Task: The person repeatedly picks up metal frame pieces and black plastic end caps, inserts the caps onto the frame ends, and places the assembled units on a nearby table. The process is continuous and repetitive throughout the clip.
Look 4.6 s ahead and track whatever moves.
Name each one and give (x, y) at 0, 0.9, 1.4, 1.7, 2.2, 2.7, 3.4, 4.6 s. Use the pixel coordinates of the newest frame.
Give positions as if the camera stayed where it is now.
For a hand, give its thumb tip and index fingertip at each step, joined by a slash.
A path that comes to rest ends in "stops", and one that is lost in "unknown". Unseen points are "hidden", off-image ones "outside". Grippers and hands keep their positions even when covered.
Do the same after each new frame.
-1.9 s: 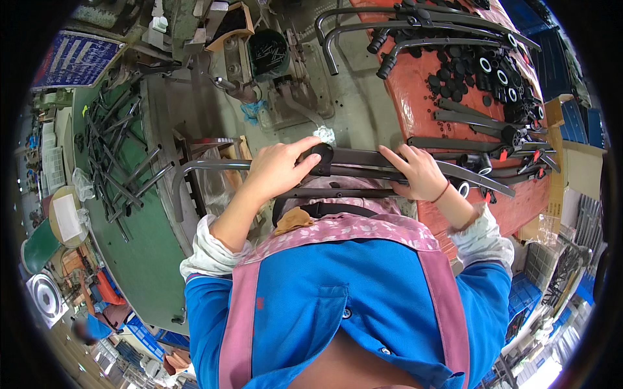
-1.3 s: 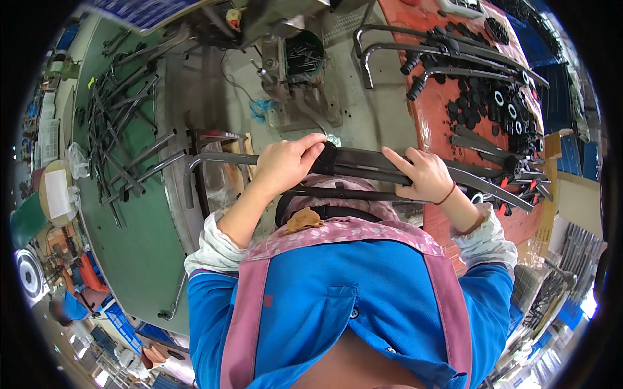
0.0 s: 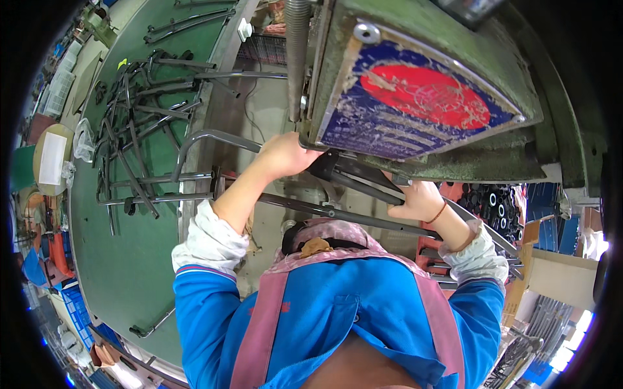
assembled metal tube frame with armrest bar: (346, 175) (342, 177) (347, 175) (351, 215) (384, 250) (392, 255) (388, 250) (386, 255)
round black plastic cap: hidden hidden hidden hidden hidden (463, 200) (421, 232) (373, 240)
left hand: (325, 147)/(320, 138) (270, 173)/(296, 141) (268, 171)/(295, 142) (259, 222)/(284, 173) (347, 245)/(347, 220) (360, 254)/(357, 229) (366, 254)/(359, 231) (366, 254)/(362, 234)
right hand: (396, 210)/(386, 170) (392, 213)/(384, 166) (392, 214)/(386, 167) (378, 247)/(373, 201) (397, 272)/(398, 244) (460, 202)/(461, 202) (422, 235)/(426, 225) (377, 245)/(382, 236)

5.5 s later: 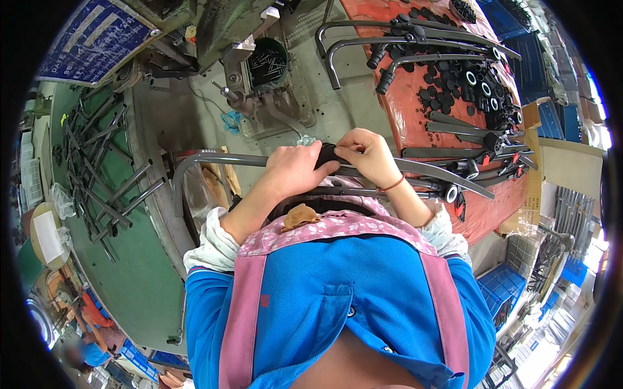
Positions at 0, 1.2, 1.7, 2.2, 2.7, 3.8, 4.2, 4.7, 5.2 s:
assembled metal tube frame with armrest bar: (350, 167) (352, 162) (439, 86) (432, 64) (436, 70) stops
round black plastic cap: (329, 154) (325, 151) (433, 73) (426, 66) hidden hidden hidden hidden (426, 64)
short metal tube with bent tip: (181, 331) (181, 331) (181, 331) (181, 331) (170, 319) (139, 294) (128, 290) stops
long hooked metal tube with black hinge: hidden hidden hidden hidden hidden (73, 219) (73, 219) (69, 189) (63, 228)
left hand: (332, 166)/(317, 150) (331, 154)/(317, 141) (318, 130)/(305, 101) (274, 191)/(259, 182) (190, 275)/(185, 267) (177, 277)/(174, 273) (128, 231)/(126, 223) (73, 207)/(69, 195) (58, 236)/(46, 224)
right hand: (337, 151)/(340, 147) (388, 198)/(389, 148) (472, 101)/(467, 64) (472, 80)/(456, 48) (351, 37)/(347, 28) (250, 17)/(250, 16) (274, 53)/(272, 51) (254, 71)/(256, 72) (237, 77)/(240, 80)

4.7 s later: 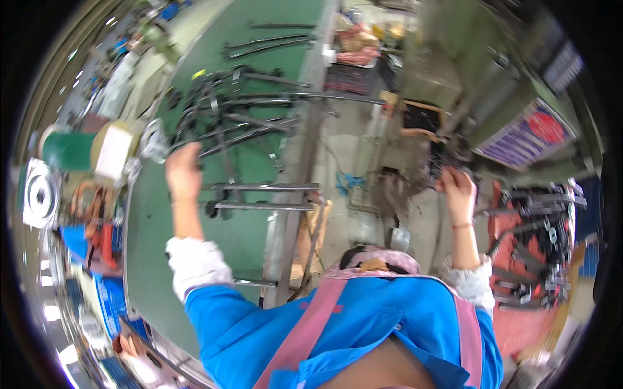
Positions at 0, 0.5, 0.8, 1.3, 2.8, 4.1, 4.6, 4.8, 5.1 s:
long hooked metal tube with black hinge: (190, 141) (181, 172) (285, 202) (318, 240) (332, 237) (321, 187) (319, 181) (318, 182) (315, 172)
black plastic joint with white ring: hidden hidden hidden hidden (454, 251) (445, 188) (435, 184) stops
left hand: (190, 161)/(196, 147) (188, 178)/(188, 154) (298, 217)/(308, 196) (354, 250)/(366, 238) (391, 244)/(405, 228) (401, 190)/(412, 173) (400, 183)/(405, 169) (398, 184)/(402, 168) (347, 179)/(346, 164)
right hand: (444, 172)/(440, 171) (436, 170)/(434, 173) (419, 175)/(420, 171) (514, 245)/(513, 246) (456, 250)/(457, 238) (454, 176)/(447, 172) (445, 165)/(440, 172) (444, 168)/(438, 176) (450, 175)/(445, 166)

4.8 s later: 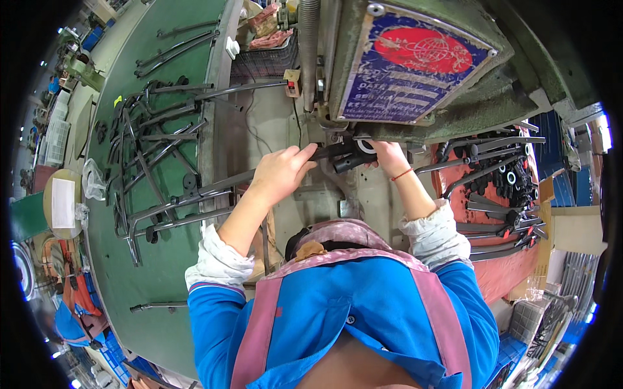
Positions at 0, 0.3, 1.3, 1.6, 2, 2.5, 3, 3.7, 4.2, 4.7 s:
long hooked metal tube with black hinge: (229, 183) (226, 173) (220, 197) (236, 240) (245, 261) (238, 253) (235, 244) (228, 257) (231, 251) (232, 241)
black plastic joint with white ring: (356, 152) (361, 150) (371, 154) (355, 189) (358, 194) (347, 192) (352, 206) (351, 224) (345, 230) (340, 226)
left hand: (310, 165)/(311, 147) (255, 172)/(251, 157) (267, 190)/(262, 173) (275, 230)/(270, 219) (287, 245)/(279, 234) (278, 239)/(271, 228) (273, 240)/(267, 229) (275, 251)/(269, 238) (274, 251)/(270, 237) (218, 294)/(217, 282)
right hand: (362, 135)/(360, 144) (372, 140)/(366, 132) (384, 136)/(371, 135) (369, 114)/(370, 110) (325, 90)/(327, 87) (355, 105)/(354, 103) (353, 142)/(354, 141) (355, 133)/(351, 134) (362, 142)/(361, 137) (337, 231)/(329, 216)

